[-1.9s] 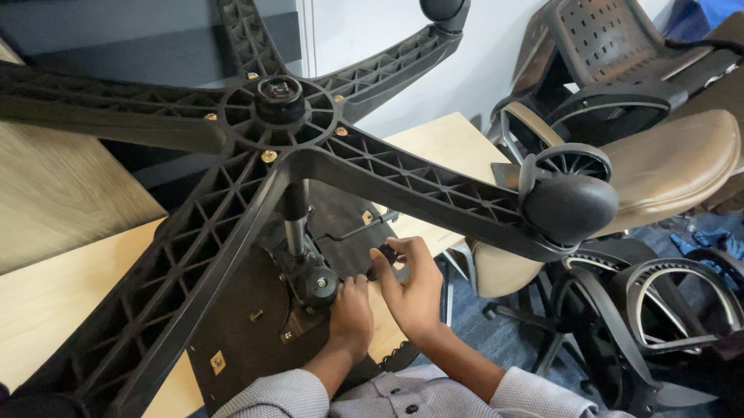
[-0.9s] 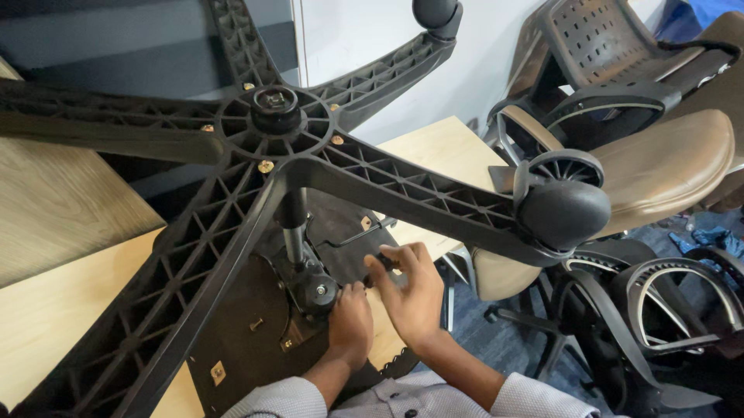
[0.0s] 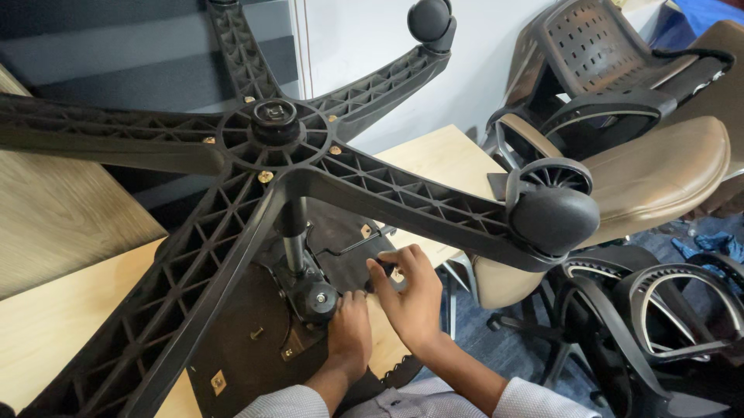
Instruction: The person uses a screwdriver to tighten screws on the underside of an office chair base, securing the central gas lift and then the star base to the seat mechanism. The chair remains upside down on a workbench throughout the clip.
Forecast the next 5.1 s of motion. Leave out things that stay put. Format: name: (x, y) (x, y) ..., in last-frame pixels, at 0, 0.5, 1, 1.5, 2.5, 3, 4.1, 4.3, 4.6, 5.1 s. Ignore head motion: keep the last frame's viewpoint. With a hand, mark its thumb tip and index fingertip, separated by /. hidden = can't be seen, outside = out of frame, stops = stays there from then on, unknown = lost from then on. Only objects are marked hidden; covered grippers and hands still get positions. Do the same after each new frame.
left hand: (361, 306)/(363, 299) (361, 303)/(363, 296) (357, 311)/(362, 293) (365, 313)/(365, 299) (370, 318)/(365, 295) (372, 320)/(364, 294) (368, 325)/(360, 293) (365, 328)/(356, 295) (366, 329)/(359, 296) (375, 316)/(362, 299)
right hand: (373, 265)/(384, 256) (374, 266)/(391, 258) (376, 266)/(391, 252) (371, 271)/(387, 257) (367, 273)/(379, 258) (366, 276)/(380, 263) (370, 275)/(383, 262) (371, 265)/(387, 254) (372, 272)/(383, 259) (368, 280)/(384, 266)

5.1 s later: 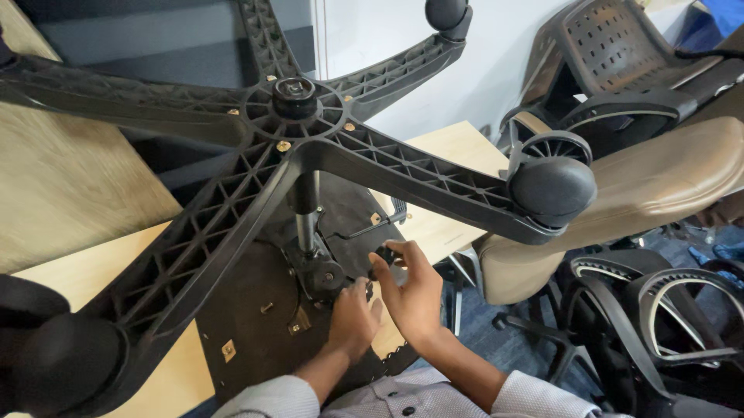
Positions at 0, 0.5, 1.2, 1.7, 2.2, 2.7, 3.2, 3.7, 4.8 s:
black-handled screwdriver: (374, 272) (377, 269) (378, 266) (379, 262) (376, 263) (373, 263) (369, 268) (360, 268) (300, 33)
left hand: (380, 299)/(368, 282) (366, 274)/(369, 281) (368, 282)/(368, 278) (369, 284)/(370, 279) (368, 287)/(369, 282) (355, 309)/(355, 291) (198, 284)/(214, 267) (167, 200)/(180, 194) (223, 158)/(220, 116)
right hand: (373, 258)/(389, 246) (382, 255)/(390, 242) (381, 251)/(393, 238) (381, 247)/(396, 236) (380, 249)/(390, 234) (377, 244)/(391, 233) (371, 257)/(385, 240) (375, 231)/(398, 204) outside

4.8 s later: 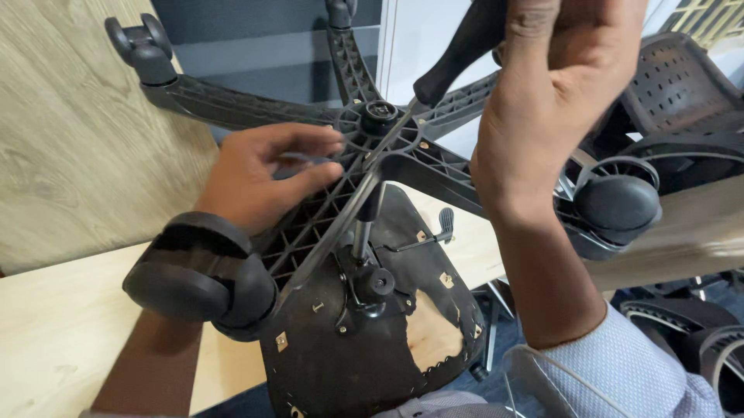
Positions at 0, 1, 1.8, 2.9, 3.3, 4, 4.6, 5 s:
black-handled screwdriver: (435, 84) (393, 59) (405, 51) (399, 65) (389, 69) (377, 61) (388, 68) (390, 73)
left hand: (334, 172)/(334, 138) (375, 164)/(376, 150) (370, 164)/(379, 147) (372, 167)/(379, 148) (374, 161)/(378, 149) (378, 162)/(373, 152) (382, 160)/(381, 147) (378, 164)/(383, 147)

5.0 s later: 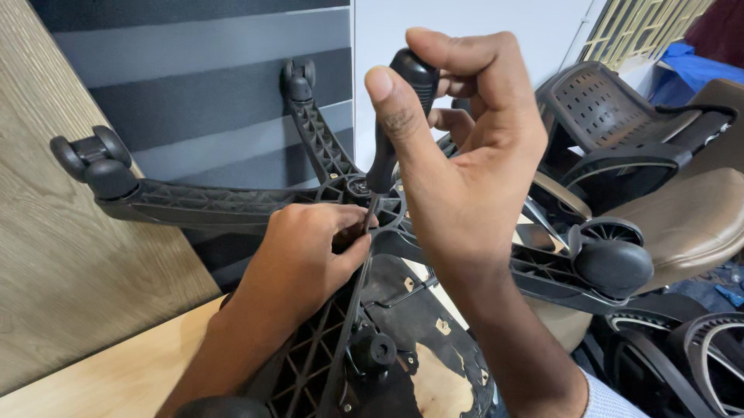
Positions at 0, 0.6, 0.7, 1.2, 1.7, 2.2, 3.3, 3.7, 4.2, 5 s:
black-handled screwdriver: (381, 172) (380, 170) (377, 172) (382, 171) (386, 173) (375, 180) (380, 178) (374, 181) (384, 181) (374, 185)
left hand: (368, 238)/(370, 217) (372, 237)/(371, 219) (372, 234)/(372, 217) (372, 233)/(373, 214) (370, 230)/(371, 210) (366, 231)/(368, 213) (364, 236)/(366, 219) (365, 233)/(367, 216) (368, 232)/(361, 215) (368, 234)/(354, 225)
right hand: (384, 82)/(413, 67) (402, 76)/(407, 57) (398, 89)/(406, 68) (400, 82)/(407, 68) (399, 83)/(410, 66) (378, 79)/(390, 67) (390, 88)/(408, 67) (378, 98)/(397, 80) (388, 100)/(410, 75) (388, 101)/(391, 73)

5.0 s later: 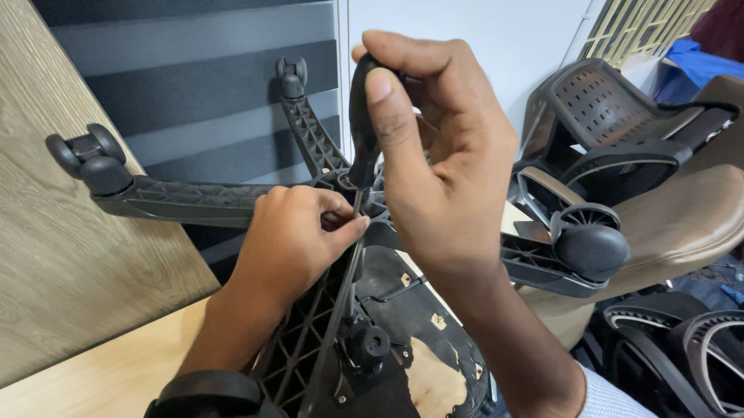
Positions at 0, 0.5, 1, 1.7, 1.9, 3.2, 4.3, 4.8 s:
right hand: (375, 86)/(379, 61) (390, 78)/(400, 55) (365, 86)/(385, 76) (368, 82)/(388, 67) (379, 86)/(383, 62) (372, 89)/(372, 67) (361, 77)/(376, 65) (360, 89)/(372, 73)

